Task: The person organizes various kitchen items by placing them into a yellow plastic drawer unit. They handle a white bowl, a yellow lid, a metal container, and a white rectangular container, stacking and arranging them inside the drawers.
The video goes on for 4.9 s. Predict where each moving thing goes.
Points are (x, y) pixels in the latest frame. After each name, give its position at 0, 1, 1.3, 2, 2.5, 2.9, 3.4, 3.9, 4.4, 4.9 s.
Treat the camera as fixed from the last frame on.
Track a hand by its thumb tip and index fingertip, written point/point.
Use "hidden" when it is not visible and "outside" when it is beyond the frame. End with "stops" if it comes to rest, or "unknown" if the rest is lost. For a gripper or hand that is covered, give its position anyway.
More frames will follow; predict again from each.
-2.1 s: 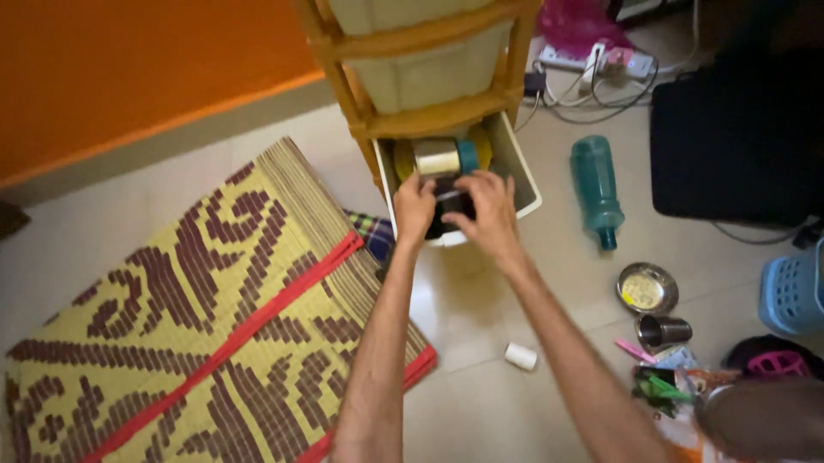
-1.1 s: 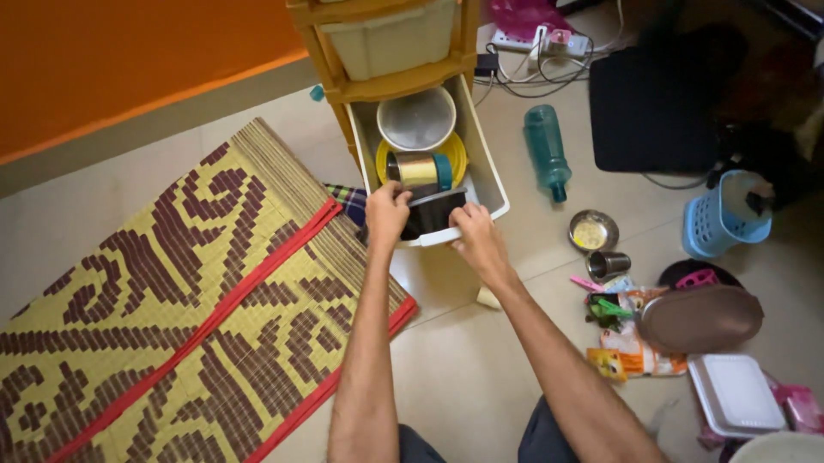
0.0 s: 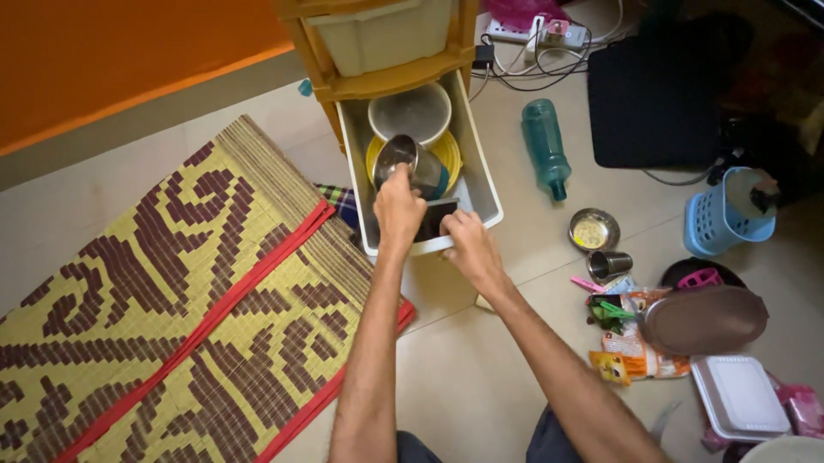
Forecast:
steel mixer jar with teal base: (411, 166) (444, 171) (418, 145) (450, 339) (446, 341) (447, 348) stops
black tub with clear lid: (435, 217) (435, 217) (435, 217) (435, 217) (435, 217) (411, 230) (406, 239) (408, 236) (404, 221) (400, 216)
container with yellow lid: (415, 157) (415, 157) (415, 157) (415, 157) (415, 157) (415, 157) (400, 177) (412, 172) (407, 157) (402, 151)
round white tub with clear lid: (409, 113) (409, 113) (409, 113) (409, 113) (409, 113) (409, 113) (409, 113) (396, 145) (392, 140) (391, 135)
left hand: (413, 191)/(410, 174) (425, 189)/(431, 182) (387, 158)/(396, 144) (430, 358)/(440, 343) (435, 373)/(437, 363) (424, 237)/(411, 199) (406, 226)/(411, 227) (413, 228)/(421, 223) (412, 219)/(414, 210) (412, 224)/(410, 217)
right hand: (443, 252)/(446, 234) (441, 256)/(442, 238) (440, 257)/(443, 236) (438, 253)/(439, 234) (441, 253)/(439, 236) (447, 251)/(440, 238) (441, 186)/(452, 197) (433, 159)/(445, 163) (431, 148)/(439, 166) (425, 192)/(432, 188)

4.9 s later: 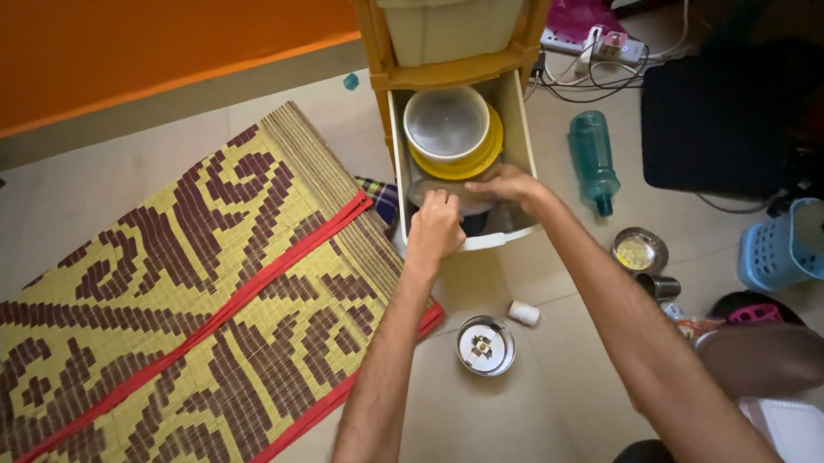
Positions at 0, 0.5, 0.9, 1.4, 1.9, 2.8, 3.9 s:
container with yellow lid: (456, 141) (454, 144) (457, 137) (461, 144) (479, 149) (547, 156) (515, 147)
left hand: (454, 218)/(453, 210) (459, 228)/(458, 214) (461, 235)/(461, 220) (480, 224)/(458, 219) (430, 172)/(440, 177) (458, 140)/(440, 153) (464, 152)/(458, 130)
right hand: (468, 188)/(474, 185) (474, 157)/(485, 168) (485, 137)/(483, 143) (498, 137)/(489, 142) (527, 126)/(524, 128) (613, 162)/(605, 163) (575, 160)/(572, 160)

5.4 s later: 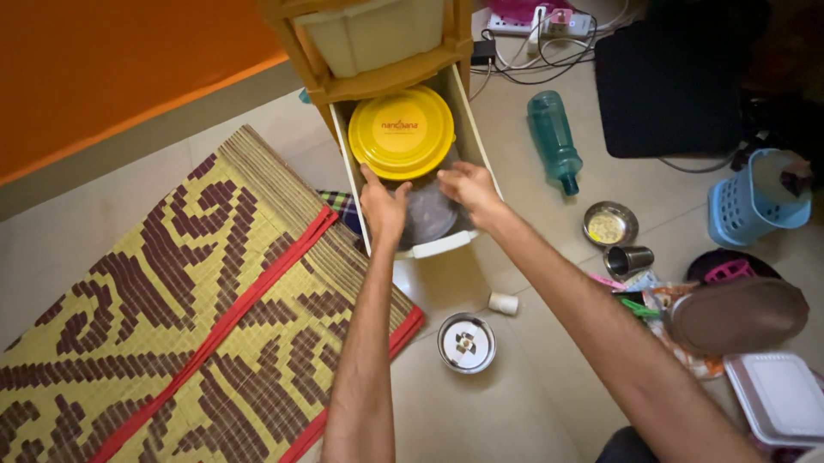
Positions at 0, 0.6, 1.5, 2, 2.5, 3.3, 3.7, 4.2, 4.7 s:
cream plastic drawer: (415, 170) (415, 170) (415, 170) (416, 167) (418, 146) (377, 145) stops
left hand: (409, 185)/(360, 163) (425, 192)/(428, 180) (436, 217)/(427, 179) (403, 241)/(418, 217) (405, 181)/(410, 174) (398, 200)/(381, 164) (403, 233)/(378, 207) (411, 248)/(390, 217) (445, 260)/(433, 222)
right hand: (443, 174)/(452, 165) (459, 181)/(455, 174) (459, 224)/(461, 182) (481, 222)/(442, 207) (465, 187)/(436, 150) (447, 197)/(450, 156) (462, 283)/(451, 256) (498, 246)/(511, 217) (543, 255)/(557, 228)

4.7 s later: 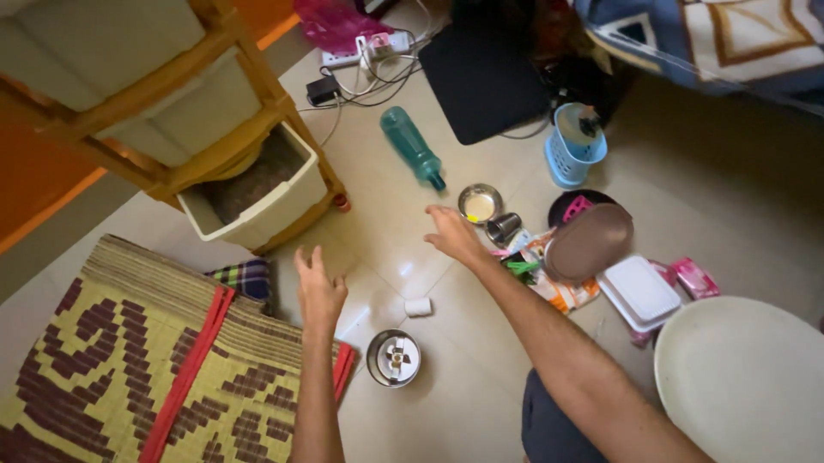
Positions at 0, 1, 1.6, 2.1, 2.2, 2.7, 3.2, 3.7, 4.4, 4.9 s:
left hand: (340, 275)/(316, 246) (352, 306)/(314, 265) unknown
right hand: (426, 239)/(428, 211) (331, 262)/(351, 195) (109, 165)/outside unknown

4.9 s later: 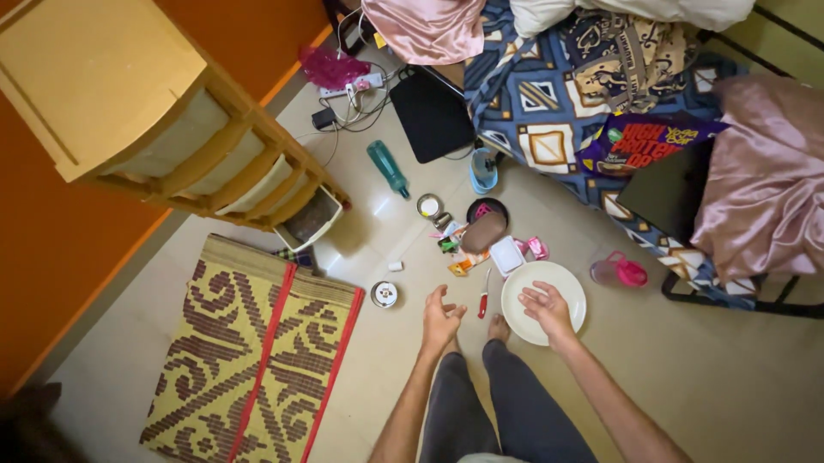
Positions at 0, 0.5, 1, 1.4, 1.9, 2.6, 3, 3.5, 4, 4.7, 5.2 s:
white rectangular container: (507, 256) (507, 256) (507, 256) (519, 251) (509, 254) (483, 239) (458, 238) (455, 245) (454, 236) (385, 288) (364, 284)
brown oval lunch box: (483, 233) (483, 233) (483, 233) (483, 233) (483, 233) (483, 233) (496, 218) (493, 218) (506, 219) (450, 243) (419, 246)
left hand: (463, 309)/(444, 286) (494, 291)/(474, 282) (483, 270)/(471, 270) (500, 261)/(496, 256) (504, 256)/(500, 257) (473, 246)/(466, 246) (452, 246)/(450, 244) (450, 253)/(448, 250) (443, 243)/(440, 240) (382, 305)/(386, 296) (368, 298)/(370, 291)
right hand: (523, 298)/(532, 282) (517, 281)/(515, 278) (520, 249)/(524, 249) (519, 246)/(529, 244) (502, 245)/(507, 244) (501, 253)/(499, 234) (495, 227)/(503, 229) (496, 219)/(500, 220) (516, 207)/(521, 204) (456, 221)/(469, 224) (423, 225)/(430, 232)

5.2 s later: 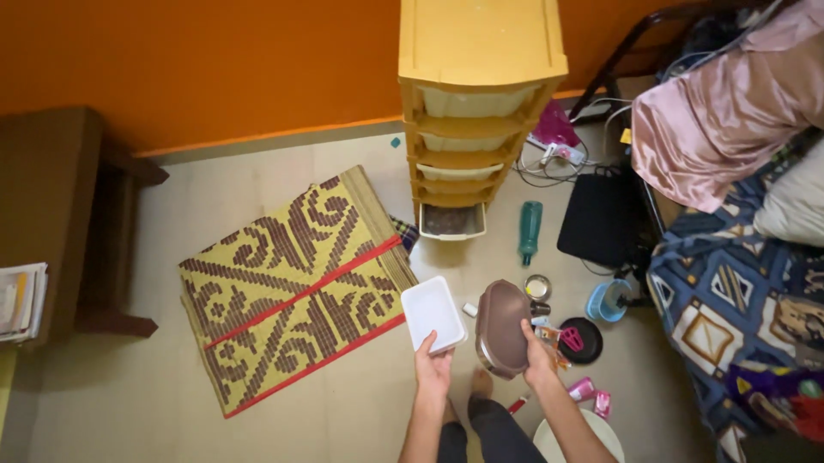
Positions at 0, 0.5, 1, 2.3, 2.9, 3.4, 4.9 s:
white rectangular container: (433, 315) (457, 326) (464, 267) (470, 267) (476, 262) stops
brown oval lunch box: (505, 329) (507, 278) (499, 242) (455, 215) (453, 220) (456, 218) (453, 214)
left hand: (431, 331)/(431, 324) (441, 314)/(445, 306) (447, 243)/(437, 245) (449, 251)/(450, 248) (451, 248)/(451, 248) (451, 248)/(451, 248) (449, 242)/(450, 245)
right hand: (523, 317)/(516, 323) (521, 277)/(515, 281) (514, 246)/(510, 249) (464, 214)/(466, 220) (450, 241)/(461, 228) (453, 233)/(464, 226) (497, 220)/(500, 234)

